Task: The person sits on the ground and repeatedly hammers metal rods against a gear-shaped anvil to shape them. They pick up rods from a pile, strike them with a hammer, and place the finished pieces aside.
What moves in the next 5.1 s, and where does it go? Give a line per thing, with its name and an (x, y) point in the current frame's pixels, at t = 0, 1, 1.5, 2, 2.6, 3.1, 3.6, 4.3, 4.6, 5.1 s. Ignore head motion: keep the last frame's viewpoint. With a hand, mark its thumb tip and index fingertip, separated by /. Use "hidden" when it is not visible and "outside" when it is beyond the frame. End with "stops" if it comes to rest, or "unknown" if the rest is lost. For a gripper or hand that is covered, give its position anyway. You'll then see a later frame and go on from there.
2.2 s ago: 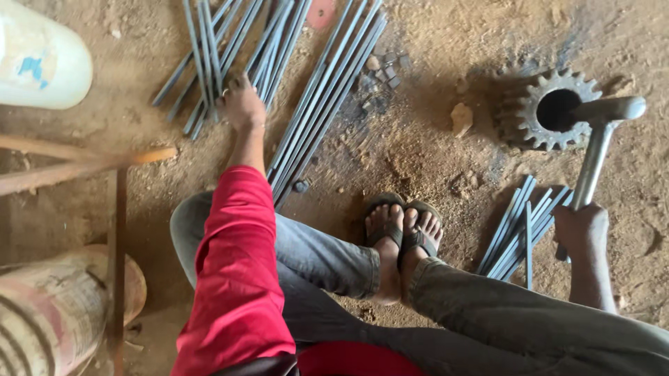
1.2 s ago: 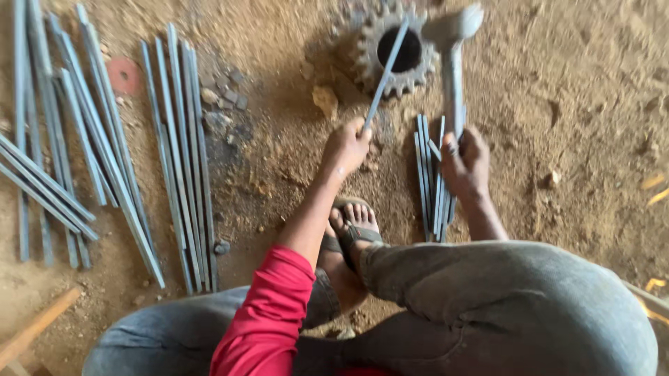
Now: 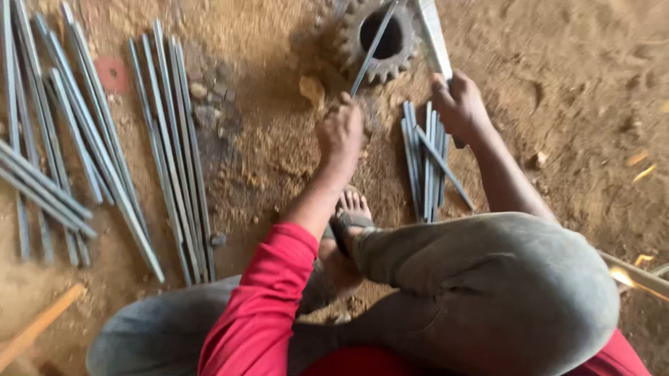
metal hammer: (437, 44) (407, 84) (410, 115) (418, 96) (414, 76) (425, 54) (450, 51) (431, 98) stops
short square metal rod: (374, 47) (385, 56) (394, 73) (384, 82) (378, 47) (373, 72) (374, 69) (399, 70) (392, 69) (394, 65)
left hand: (351, 103)/(348, 97) (375, 74)/(397, 64) (376, 62)/(393, 66) (381, 81)/(383, 98) (373, 72)/(361, 103) (361, 127)/(354, 154) (360, 132)/(367, 140) (383, 69)/(399, 64) (377, 65)/(391, 78) (380, 57)/(394, 64)
right hand: (441, 69)/(436, 79) (412, 117)/(419, 132) (406, 123)/(404, 142) (409, 135)/(411, 146) (426, 124)/(429, 133) (432, 106)/(426, 117) (445, 104)/(440, 110) (426, 133)/(432, 141) stops

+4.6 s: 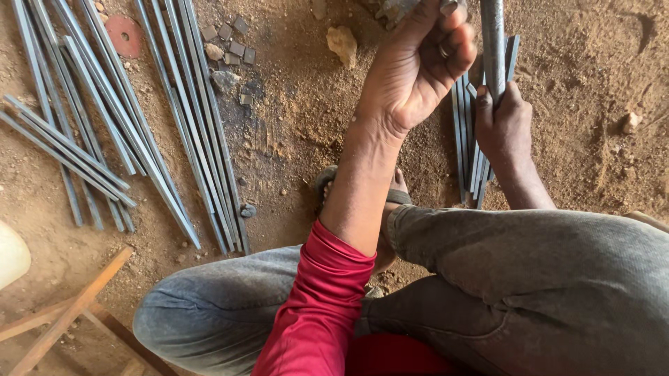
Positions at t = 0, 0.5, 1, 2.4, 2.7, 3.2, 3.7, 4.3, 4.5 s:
metal hammer: (493, 42) (494, 39) (484, 36) (479, 45) (489, 35) (478, 35) (526, 13) outside (512, 5)
short square metal rod: (450, 7) (454, 0) outside outside outside outside outside (416, 6) (412, 12)
left hand: (429, 3)/(448, 21) outside (394, 61)/(397, 62) (391, 15)/(375, 16) (410, 1)/outside (409, 3)/(374, 7) (393, 53)/(396, 58) (382, 80)/(379, 96) (379, 86)/(377, 103)
right hand: (483, 89)/(489, 101) (485, 89)/(487, 101) (482, 104)/(481, 102) (473, 98)/(476, 100) (474, 103)/(485, 97) (471, 81)/(479, 89) (511, 87)/(509, 98) (514, 73)/(501, 81) (501, 53)/(497, 65)

